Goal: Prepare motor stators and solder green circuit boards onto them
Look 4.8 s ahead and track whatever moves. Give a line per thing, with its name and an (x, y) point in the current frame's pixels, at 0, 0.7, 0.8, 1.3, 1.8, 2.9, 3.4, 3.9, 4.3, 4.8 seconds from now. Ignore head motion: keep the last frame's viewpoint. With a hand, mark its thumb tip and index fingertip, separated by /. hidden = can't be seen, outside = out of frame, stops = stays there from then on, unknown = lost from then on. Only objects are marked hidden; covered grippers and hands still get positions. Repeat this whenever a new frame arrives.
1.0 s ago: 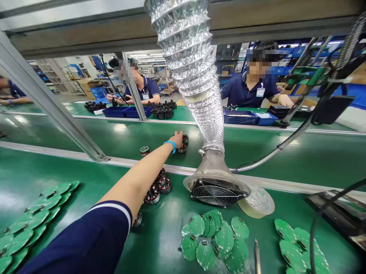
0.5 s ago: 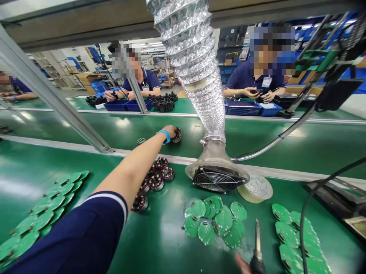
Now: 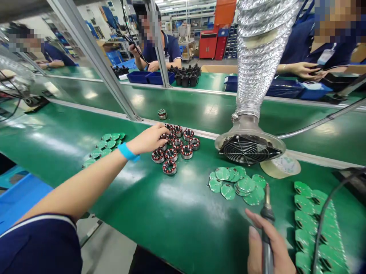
soldering iron: (267, 228) (237, 199) (240, 205) (235, 226) (223, 205) (221, 211) (254, 242) (254, 252) (228, 227) (218, 217)
copper-wound motor stator: (170, 167) (187, 193) (187, 193) (208, 202) (207, 204) stops
round green circuit board: (228, 192) (228, 192) (224, 205) (226, 216) (211, 205) (210, 198) (209, 201) stops
left hand: (168, 141)/(170, 137) (181, 204)/(191, 187) (179, 209)/(191, 189) (203, 203)/(211, 196) (193, 205)/(194, 202) (203, 200)/(199, 205) (197, 197)/(193, 201) (198, 197)/(195, 202) (203, 198)/(201, 201) (202, 193)/(200, 197)
right hand: (252, 229)/(251, 216) (223, 202)/(229, 189) (220, 207)/(231, 191) (225, 228)/(223, 206) (202, 213)/(212, 193) (209, 209)/(208, 194) (233, 222)/(240, 212) (235, 231)/(240, 231) (216, 214)/(215, 194) (210, 208)/(204, 193)

